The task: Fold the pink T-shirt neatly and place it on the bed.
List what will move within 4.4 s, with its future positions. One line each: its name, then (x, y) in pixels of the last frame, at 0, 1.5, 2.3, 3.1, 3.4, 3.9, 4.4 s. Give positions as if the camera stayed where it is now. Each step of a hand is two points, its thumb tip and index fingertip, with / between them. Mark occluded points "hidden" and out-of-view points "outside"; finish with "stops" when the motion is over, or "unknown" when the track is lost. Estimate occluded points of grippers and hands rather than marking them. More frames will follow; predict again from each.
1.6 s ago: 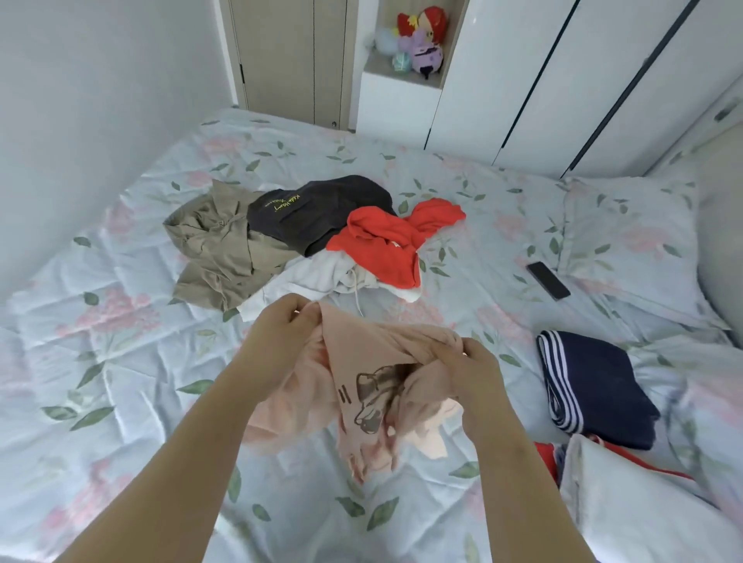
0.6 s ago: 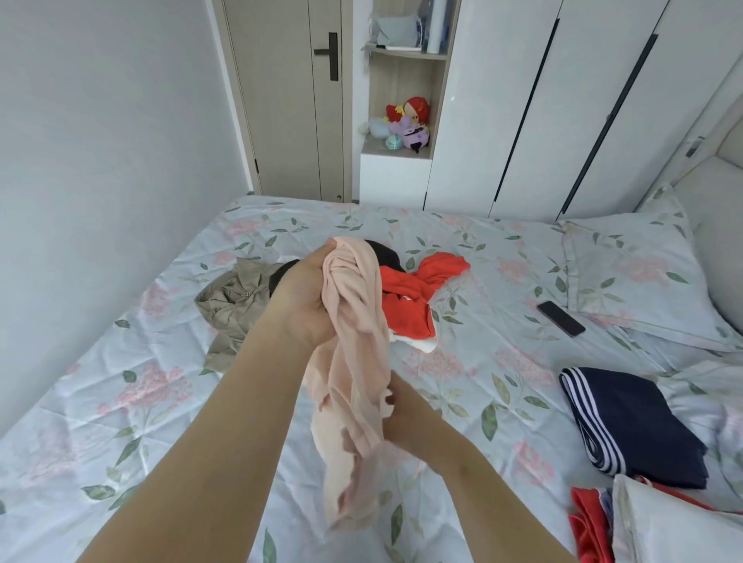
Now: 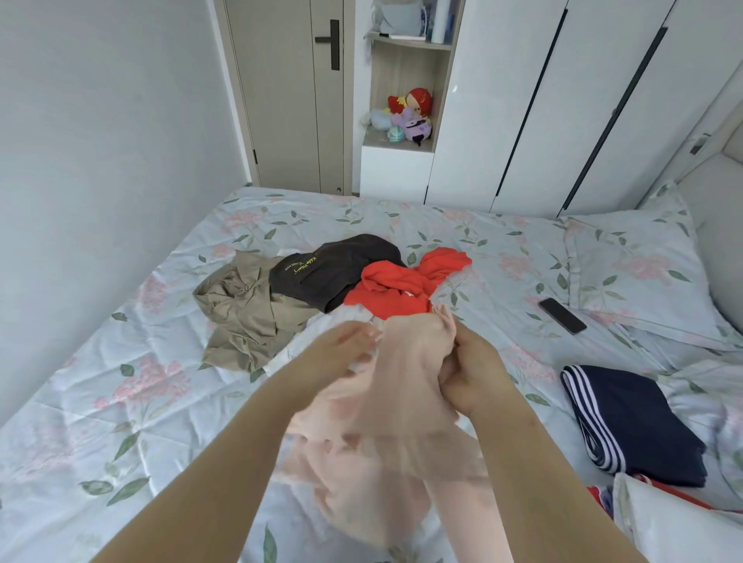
pink T-shirt: (395, 418) (397, 426) (395, 403) (441, 432) (397, 457) outside outside
left hand: (378, 329)/(381, 335) (406, 341)/(406, 340) (378, 326)/(371, 323) (334, 362)/(337, 356) (298, 306)/(284, 342) (72, 211)/(87, 254) (254, 227)/(266, 256)
right hand: (434, 312)/(421, 310) (396, 357)/(401, 317) (463, 302)/(480, 320) (574, 330)/(585, 358) (588, 354)/(584, 388) outside (672, 341)/(670, 392)

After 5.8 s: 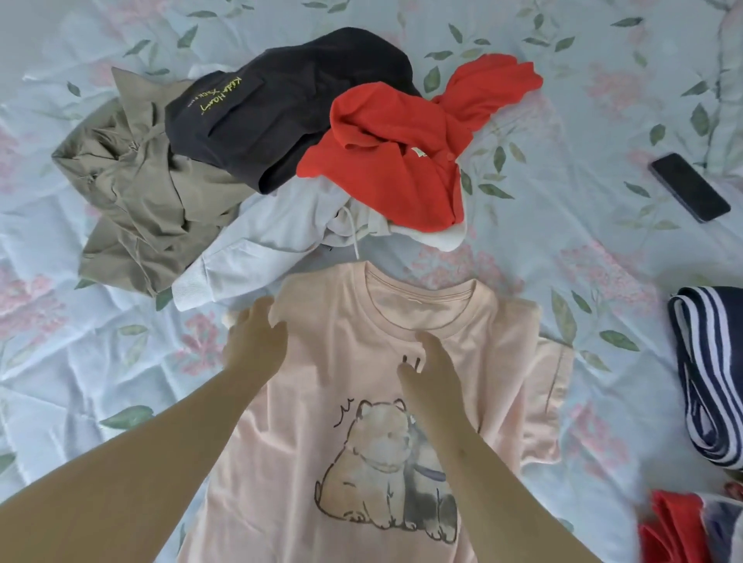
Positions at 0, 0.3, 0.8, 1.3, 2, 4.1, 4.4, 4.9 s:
pink T-shirt: (366, 447) (351, 455) (351, 462) (346, 482) (351, 485) (390, 498) (360, 489) (365, 520)
left hand: (279, 319)/(268, 296) (248, 338)/(210, 338) (170, 339)/(171, 339) (192, 359)/(195, 354) (201, 395)/(192, 352) (438, 442)/(428, 397) (396, 553)/(391, 503) outside
right hand: (406, 364)/(413, 323) (357, 408)/(362, 359) (353, 414)/(366, 360) (357, 414)/(369, 360) (341, 398)/(369, 360) (567, 522)/(565, 544) outside outside

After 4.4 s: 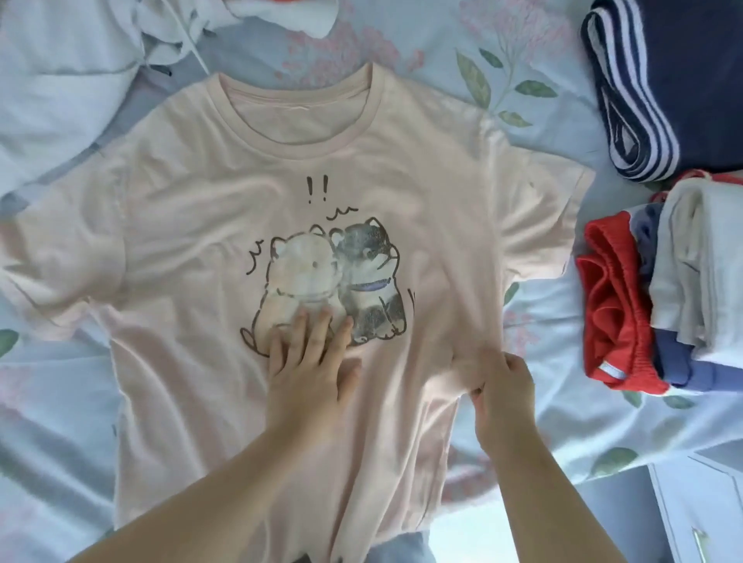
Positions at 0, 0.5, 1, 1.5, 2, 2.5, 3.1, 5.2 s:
pink T-shirt: (302, 325) (312, 345) (326, 356) (328, 350) (314, 372) (321, 370) (332, 348) (337, 342)
left hand: (355, 364)/(342, 330) (355, 472)/(346, 425) (360, 469)/(345, 417) (264, 492)/(249, 452) (147, 558)/(154, 543) outside (139, 421)/(123, 426) (376, 244)/(363, 205)
right hand: (476, 353)/(476, 361) (459, 448)/(445, 437) (542, 460)/(555, 484) (416, 484)/(414, 468) (375, 503)/(366, 489) (355, 516)/(355, 481) (333, 437)/(330, 387) (539, 203)/(552, 195)

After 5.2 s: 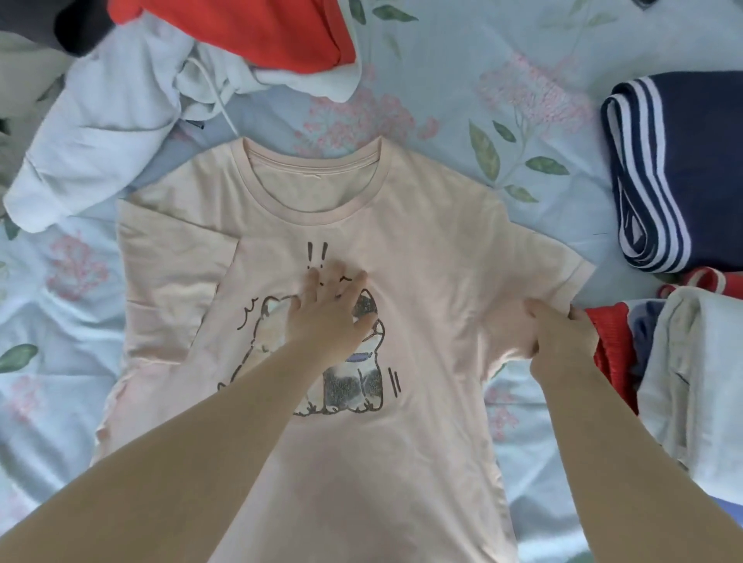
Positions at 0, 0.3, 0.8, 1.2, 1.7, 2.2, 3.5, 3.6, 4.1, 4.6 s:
pink T-shirt: (313, 400) (310, 399) (303, 397) (306, 400) (353, 404) (289, 400) (206, 400) (199, 414) (186, 418) (188, 419)
left hand: (366, 307)/(359, 266) (306, 266)/(312, 242) (368, 274)/(369, 225) (445, 275)/(438, 255) (470, 228)/(465, 237) (324, 232)/(335, 185) (175, 428)/(179, 411) (156, 440)/(158, 434) (128, 521)/(127, 516) outside
right hand: (530, 290)/(546, 281) (396, 309)/(402, 263) (450, 376)/(465, 359) (442, 392)/(458, 377) (494, 401)/(499, 402) (344, 409)/(335, 397) outside/(247, 557) outside outside (276, 561)/outside

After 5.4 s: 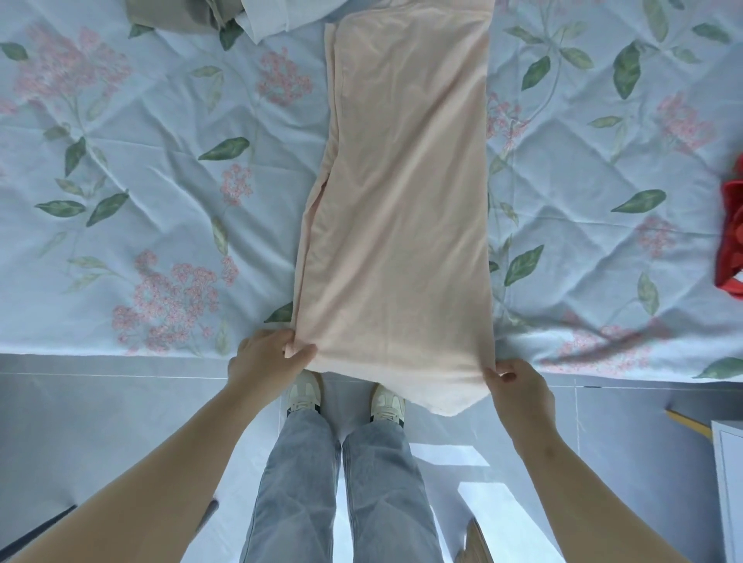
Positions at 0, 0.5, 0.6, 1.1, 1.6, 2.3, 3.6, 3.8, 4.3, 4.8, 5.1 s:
pink T-shirt: (404, 209) (403, 195) (401, 196) (401, 190) (401, 202) (406, 187) (420, 175) (418, 172) (420, 173) (415, 117) (411, 154)
left hand: (311, 341)/(299, 351) (299, 196)/(303, 208) (301, 201)/(300, 211) (334, 311)/(326, 306) (299, 270)/(310, 283) (332, 251)/(305, 247) (351, 271)/(332, 274) (357, 177)/(337, 183) (369, 76)/(346, 60) (338, 10)/outside (341, 103)/(313, 116)
right hand: (488, 365)/(490, 368) (485, 265)/(481, 272) (483, 266)/(480, 273) (450, 322)/(458, 319) (491, 297)/(485, 321) (459, 280)/(476, 293) (476, 274)/(481, 268) (477, 204)/(488, 215) (489, 76)/(496, 73) (498, 19)/(503, 4) (488, 106)/(505, 114)

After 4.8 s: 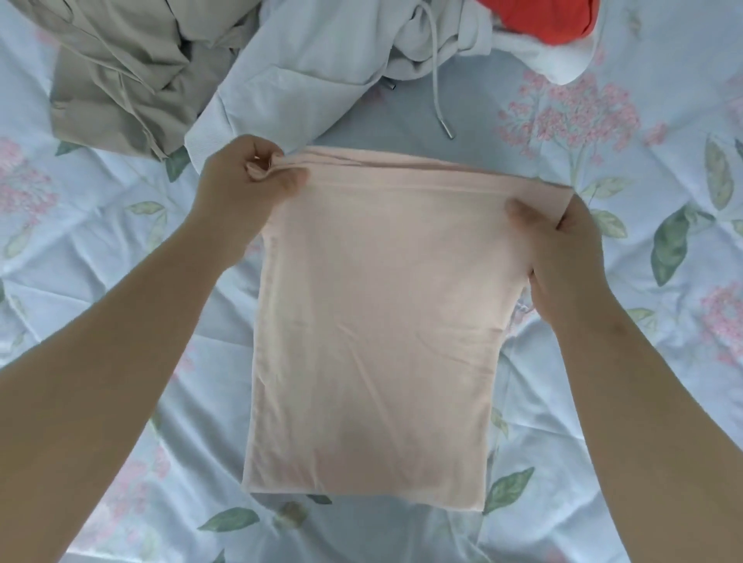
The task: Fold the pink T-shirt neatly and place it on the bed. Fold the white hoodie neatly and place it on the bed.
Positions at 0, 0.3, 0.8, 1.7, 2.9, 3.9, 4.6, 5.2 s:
pink T-shirt: (389, 325) (389, 334) (389, 323) (377, 390) (522, 451) outside outside outside
left hand: (302, 174)/(287, 163) (308, 263)/(276, 266) (314, 293)/(320, 287) (294, 385)/(279, 378) (318, 379)/(306, 375) outside outside (601, 498)/(653, 323)
right hand: (509, 204)/(518, 189) (489, 285)/(508, 295) (475, 308)/(463, 294) (446, 427)/(456, 421) outside outside outside outside

